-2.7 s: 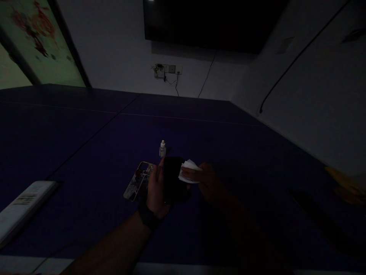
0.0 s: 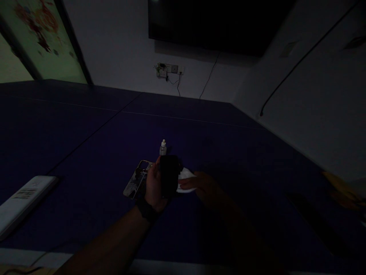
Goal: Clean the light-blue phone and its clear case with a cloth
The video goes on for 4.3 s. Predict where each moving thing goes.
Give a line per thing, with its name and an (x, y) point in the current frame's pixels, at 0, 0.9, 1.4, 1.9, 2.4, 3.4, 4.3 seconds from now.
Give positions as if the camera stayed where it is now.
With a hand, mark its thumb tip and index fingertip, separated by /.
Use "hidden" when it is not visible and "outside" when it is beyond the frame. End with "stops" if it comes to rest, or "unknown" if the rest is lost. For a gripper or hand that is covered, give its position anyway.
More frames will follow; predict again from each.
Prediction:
white cloth: (185, 180) (179, 181) (175, 176) (177, 184) (171, 183) (173, 192) (180, 178)
right hand: (194, 190)/(176, 190) (185, 195)/(165, 185) (181, 188)/(168, 174) (172, 208)/(166, 186) (166, 217)/(160, 186) (174, 209)/(165, 198) (184, 188)/(174, 181)

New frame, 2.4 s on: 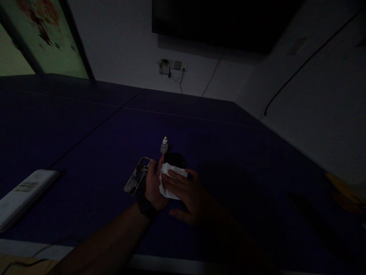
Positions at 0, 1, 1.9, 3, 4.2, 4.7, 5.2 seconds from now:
white cloth: (173, 181) (174, 190) (181, 176) (192, 169) (191, 163) (199, 162) (190, 168)
left hand: (157, 159)/(168, 154) (157, 157)/(170, 154) (156, 156)/(167, 149) (184, 182)/(184, 165) (184, 182)/(184, 165) (182, 183)/(184, 163) (179, 185)/(184, 165)
right hand: (167, 214)/(162, 183) (175, 207)/(166, 195) (185, 186)/(175, 178) (195, 176)/(186, 163) (195, 173)/(186, 163) (200, 167)/(190, 168) (195, 182)/(187, 163)

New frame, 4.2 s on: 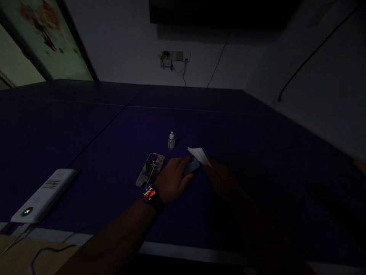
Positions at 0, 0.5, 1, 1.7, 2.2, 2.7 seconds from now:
white cloth: (200, 157) (207, 155) (199, 161) (199, 165) (205, 155) (199, 164)
left hand: (194, 175)/(192, 159) (191, 176)/(192, 157) (189, 178)/(192, 158) (189, 182)/(194, 160) stops
right hand: (204, 166)/(194, 156) (209, 160)/(199, 161) (205, 175)/(195, 156) (206, 177)/(194, 158) (209, 171)/(198, 154) (206, 172)/(196, 156)

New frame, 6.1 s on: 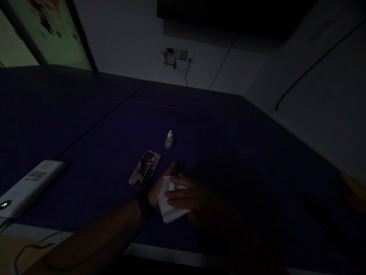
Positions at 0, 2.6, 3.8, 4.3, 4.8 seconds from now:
white cloth: (173, 199) (178, 175) (174, 177) (201, 167) (199, 171)
left hand: (173, 162)/(188, 180) (176, 162)/(180, 164) unknown
right hand: (183, 214)/(165, 206) (189, 188)/(173, 174) (184, 194)/(167, 181) (212, 158)/(199, 149) (207, 160)/(202, 159)

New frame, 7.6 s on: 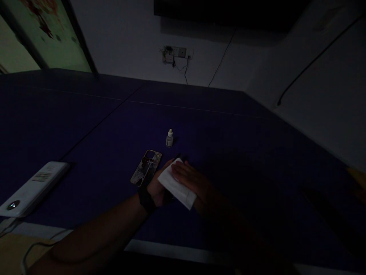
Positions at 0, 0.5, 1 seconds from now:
light-blue phone: (172, 182) (172, 176) (200, 178)
white cloth: (177, 183) (175, 195) (223, 171)
left hand: (176, 162)/(183, 163) (174, 162)/(175, 169) (186, 170)/(198, 179)
right hand: (183, 199)/(168, 176) (178, 195)/(163, 185) (212, 166)/(199, 166)

